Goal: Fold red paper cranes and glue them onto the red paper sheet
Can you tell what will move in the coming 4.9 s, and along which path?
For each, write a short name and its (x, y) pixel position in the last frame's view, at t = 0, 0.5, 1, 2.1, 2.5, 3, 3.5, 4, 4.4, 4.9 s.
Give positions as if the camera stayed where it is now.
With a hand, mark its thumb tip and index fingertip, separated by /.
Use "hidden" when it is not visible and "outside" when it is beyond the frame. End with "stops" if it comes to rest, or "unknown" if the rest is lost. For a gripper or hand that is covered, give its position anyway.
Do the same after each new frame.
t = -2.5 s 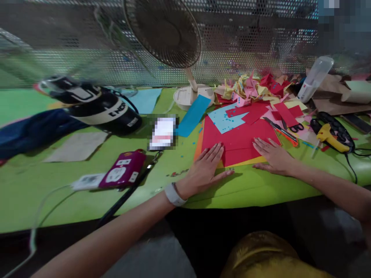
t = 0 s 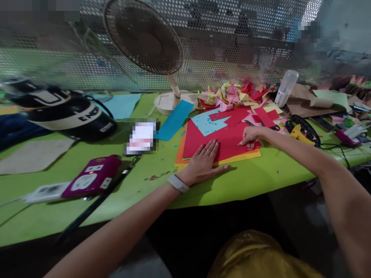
red folding paper: (233, 150) (234, 150) (226, 150) (228, 152) (228, 150) (226, 150) (225, 149) (227, 148) (226, 149) (234, 148)
left hand: (228, 168)/(220, 142) (226, 167)/(218, 143) (226, 144)/(217, 145) (220, 151)/(206, 155) (209, 151)/(194, 156) (207, 147)/(192, 156) (216, 149)/(218, 149) (218, 147)/(217, 147) (218, 142)/(216, 145) (231, 156)/(231, 142)
right hand: (236, 148)/(246, 146) (250, 137)/(257, 139) (229, 149)/(239, 148) (229, 149)/(241, 147) (248, 147)/(256, 146) (243, 142)/(241, 139) (240, 144)/(237, 147) (238, 143)/(238, 145) (236, 142)/(239, 143) (236, 142)/(239, 142)

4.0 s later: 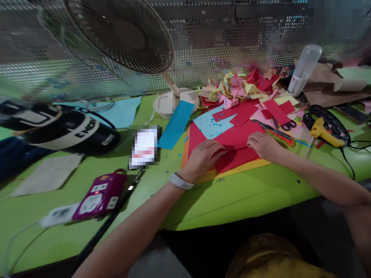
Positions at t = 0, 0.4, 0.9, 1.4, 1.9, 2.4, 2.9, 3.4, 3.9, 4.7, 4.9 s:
red folding paper: (236, 151) (235, 153) (244, 151) (243, 152) (246, 152) (238, 154) (238, 153) (240, 154) (239, 154) (232, 155) (230, 155)
left hand: (226, 152)/(225, 151) (226, 146)/(223, 148) (241, 161)/(241, 144) (249, 167)/(241, 142) (247, 167)/(240, 144) (243, 167)/(238, 144) (244, 167)/(238, 144) (247, 167)/(240, 144) (238, 167)/(230, 144) (227, 169)/(219, 146) (226, 170)/(219, 146)
right hand: (248, 145)/(248, 147) (246, 143)/(249, 144) (246, 143)/(249, 143) (247, 141)/(251, 143) (253, 140)/(259, 142) (234, 162)/(236, 145) (236, 163)/(237, 145) (241, 164)/(240, 145) (251, 163)/(250, 144) (238, 142)/(246, 146) (226, 150)/(237, 152)

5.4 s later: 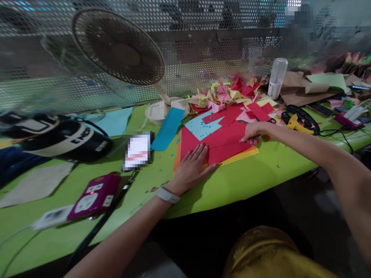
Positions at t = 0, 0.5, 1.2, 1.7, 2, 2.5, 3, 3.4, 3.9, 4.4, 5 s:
red folding paper: (223, 151) (224, 150) (223, 150) (219, 152) (211, 144) (213, 138) (212, 142) (213, 143) (213, 142) (211, 144) (215, 141)
left hand: (217, 165)/(208, 147) (217, 163)/(209, 146) (223, 150)/(211, 152) (199, 154)/(185, 158) (202, 133)/(194, 145) (212, 130)/(213, 137) (210, 133)/(209, 137) (210, 133)/(209, 136) (212, 132)/(211, 133) (210, 136)/(211, 137) (212, 140)/(210, 140)
right hand: (240, 143)/(248, 145) (234, 137)/(241, 139) (223, 148)/(232, 148) (225, 146)/(235, 145) (228, 147)/(232, 143) (217, 140)/(221, 140) (223, 146)/(210, 147) (221, 147)/(212, 150) (219, 149)/(213, 152) (222, 145)/(211, 150) (231, 129)/(221, 135)

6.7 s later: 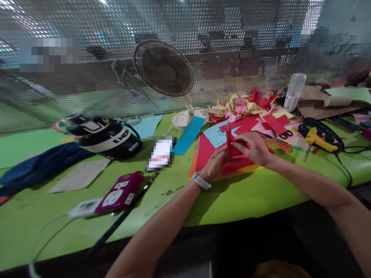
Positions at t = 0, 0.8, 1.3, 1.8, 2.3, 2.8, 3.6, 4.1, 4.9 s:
red folding paper: (232, 147) (234, 144) (239, 145) (238, 147) (228, 139) (230, 139) stops
right hand: (232, 143)/(231, 142) (237, 142)/(238, 144) (233, 139)/(236, 143) (231, 140)/(237, 144) (233, 138)/(236, 136) (233, 139)/(237, 136) (235, 135)/(239, 139) (236, 132)/(238, 138) (229, 146)/(233, 146)

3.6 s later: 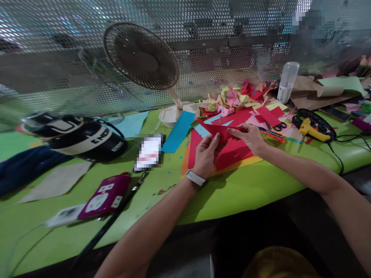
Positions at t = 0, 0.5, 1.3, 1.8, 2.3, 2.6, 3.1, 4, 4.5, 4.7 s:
red folding paper: (222, 134) (222, 133) (224, 133) (224, 133) (218, 129) (221, 135) (219, 139) (224, 141) stops
left hand: (219, 136)/(217, 136) (218, 135)/(216, 136) (222, 136)/(219, 137) (220, 136)/(217, 135) (214, 133)/(211, 132) (217, 135)/(216, 135) (227, 145)/(226, 143) (226, 149)/(225, 148) (222, 148)/(220, 150) (221, 149)/(220, 150)
right hand: (227, 129)/(232, 133) (228, 126)/(231, 132) (221, 140)/(226, 140) (226, 130)/(231, 141) (234, 118)/(237, 131) (226, 137)/(234, 139) (223, 141)/(233, 144) (228, 148)/(232, 147) (235, 146)/(236, 146) (240, 146)/(239, 146)

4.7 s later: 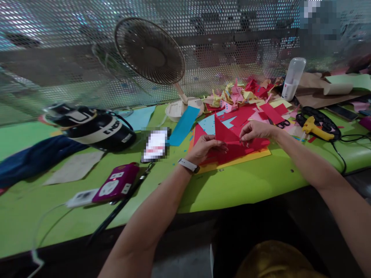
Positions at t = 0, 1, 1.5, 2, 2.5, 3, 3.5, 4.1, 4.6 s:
red folding paper: (228, 138) (227, 135) (231, 136) (234, 132) stops
black-handled scissors: (280, 124) (280, 124) (280, 124) (280, 124) hidden hidden hidden (288, 121) hidden
small red rectangular paper scrap: (272, 114) (272, 114) (272, 114) (272, 114) (272, 114) (272, 112) (269, 104) (269, 113) (269, 113)
left hand: (223, 144)/(222, 145) (225, 137)/(224, 141) (219, 135)/(221, 135) (220, 136)/(223, 135) (222, 135)/(224, 136) (223, 136)/(224, 136) (223, 136)/(224, 136) (224, 136)/(225, 136) (224, 133)/(224, 134)
right hand: (242, 142)/(241, 142) (233, 126)/(238, 132) (235, 130)/(245, 133) (281, 123)/(280, 124) (276, 132)/(275, 128) (276, 123)/(278, 117) (277, 111)/(277, 109) (283, 127)/(285, 122) unknown

